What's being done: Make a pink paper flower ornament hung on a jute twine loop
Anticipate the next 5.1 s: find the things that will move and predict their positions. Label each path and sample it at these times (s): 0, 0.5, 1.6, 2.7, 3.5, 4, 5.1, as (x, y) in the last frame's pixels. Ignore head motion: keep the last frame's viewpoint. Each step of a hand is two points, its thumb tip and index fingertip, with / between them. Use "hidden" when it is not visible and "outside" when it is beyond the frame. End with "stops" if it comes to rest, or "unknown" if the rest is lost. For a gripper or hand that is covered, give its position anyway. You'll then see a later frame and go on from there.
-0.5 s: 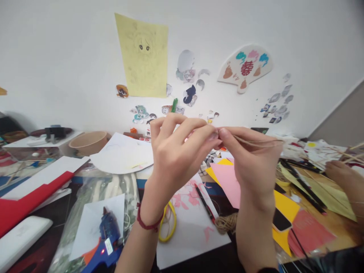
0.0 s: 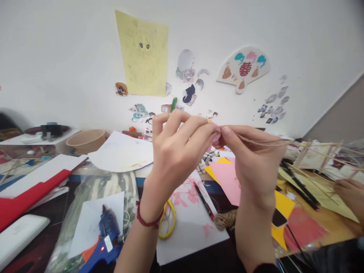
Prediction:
pink paper flower ornament with twine loop: (215, 140) (212, 143) (215, 146) (186, 151) (215, 148) stops
left hand: (212, 133)/(218, 132) (211, 134)/(215, 133) (215, 134)/(216, 134) (182, 143)/(191, 141) (217, 137)/(215, 141) (222, 138)/(219, 142) (216, 138)/(222, 139)
right hand: (220, 129)/(219, 131) (212, 140)/(215, 133) (223, 129)/(220, 143) (199, 152)/(202, 149) (220, 128)/(219, 129) (219, 134)/(221, 137) (220, 135)/(220, 137)

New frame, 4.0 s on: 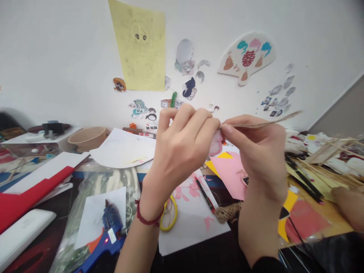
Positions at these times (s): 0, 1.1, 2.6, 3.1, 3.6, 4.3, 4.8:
pink paper flower ornament with twine loop: (215, 143) (215, 142) (161, 178) (152, 199) (120, 220) (117, 220) (115, 225)
blue hot glue gun: (110, 232) (110, 232) (110, 232) (110, 232) (112, 237) outside outside
left hand: (221, 129)/(218, 134) (215, 130)/(221, 130) (142, 221)/(141, 226) (100, 258)/(93, 240) (99, 259)/(96, 240) outside outside
right hand: (218, 126)/(220, 129) (219, 127)/(219, 129) (169, 171)/(171, 170) (158, 189)/(158, 190) (123, 206)/(127, 208) (125, 207)/(129, 209) (127, 211)/(130, 219)

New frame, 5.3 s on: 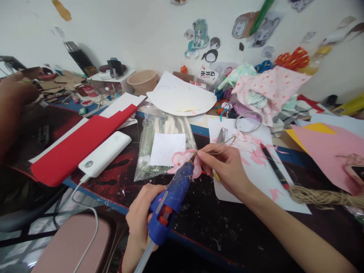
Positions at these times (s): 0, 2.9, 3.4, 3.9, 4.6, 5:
pink paper flower ornament with twine loop: (185, 162) (192, 162) (220, 139) hidden hidden hidden
blue hot glue gun: (171, 198) (152, 194) (174, 155) stops
left hand: (158, 207)/(165, 191) (146, 201)/(150, 186) (171, 163)/(162, 148) unknown
right hand: (198, 152)/(197, 161) (204, 149)/(204, 153) (238, 125)/(239, 135) unknown

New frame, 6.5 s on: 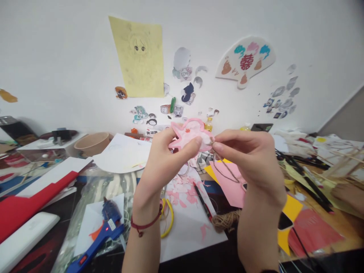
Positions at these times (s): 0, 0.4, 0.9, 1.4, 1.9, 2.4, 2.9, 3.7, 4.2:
pink paper flower ornament with twine loop: (191, 136) (218, 111) (210, 113) (203, 119) (202, 121) (203, 124) (199, 128) (200, 132) (205, 119)
left hand: (202, 137)/(195, 146) (211, 139)/(217, 138) (219, 139)/(220, 139) (215, 139)/(222, 143) (216, 140)/(224, 141) (219, 138)/(221, 143) (213, 139)/(216, 145) (203, 137)/(213, 137) (211, 144)/(223, 145)
right hand: (212, 148)/(214, 144) (235, 131)/(241, 129) (229, 135)/(235, 133) (225, 136)/(226, 139) (226, 139)/(226, 142) (224, 143)/(226, 147) (219, 145)/(218, 149) (217, 145)/(218, 147) (225, 137)/(229, 141)

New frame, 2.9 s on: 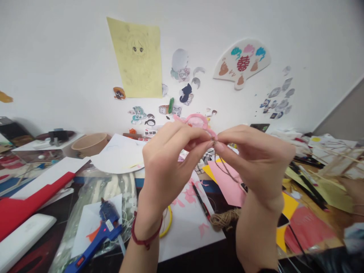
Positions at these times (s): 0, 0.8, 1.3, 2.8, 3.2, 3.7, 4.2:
pink paper flower ornament with twine loop: (196, 127) (196, 130) (201, 118) (201, 123) (199, 125) (196, 129) (195, 128)
left hand: (209, 138)/(212, 143) (199, 136)/(209, 135) (207, 142)/(218, 143) (201, 141)/(222, 145) (208, 148)/(221, 148) (202, 129)/(180, 108) (198, 128)/(183, 110)
right hand: (215, 143)/(214, 147) (213, 144)/(214, 145) (221, 136)/(224, 138) (225, 136)/(223, 142) (221, 137)/(220, 139) (218, 139)/(217, 142) (218, 134)/(214, 143)

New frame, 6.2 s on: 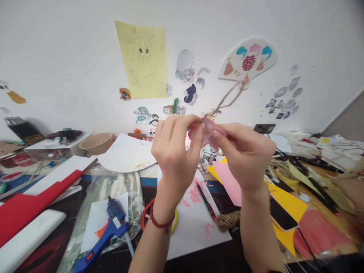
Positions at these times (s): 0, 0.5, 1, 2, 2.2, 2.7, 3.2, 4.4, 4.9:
pink paper flower ornament with twine loop: (205, 133) (204, 133) (206, 139) (211, 145) (213, 145) (211, 145) (207, 151) (203, 150) (201, 148)
left hand: (205, 126)/(207, 123) (202, 124)/(205, 124) (209, 128)/(209, 131) (216, 135)/(217, 137) (216, 135)/(216, 137) (214, 136)/(215, 138) (210, 136)/(212, 141) (210, 138)/(210, 139) (204, 134)/(205, 136)
right hand: (212, 133)/(207, 132) (208, 134)/(203, 134) (211, 132)/(211, 125) (216, 130)/(218, 129) (222, 133)/(220, 128) (218, 132)/(218, 129) (211, 137)/(215, 133) (211, 137)/(214, 135) (209, 139)/(212, 135)

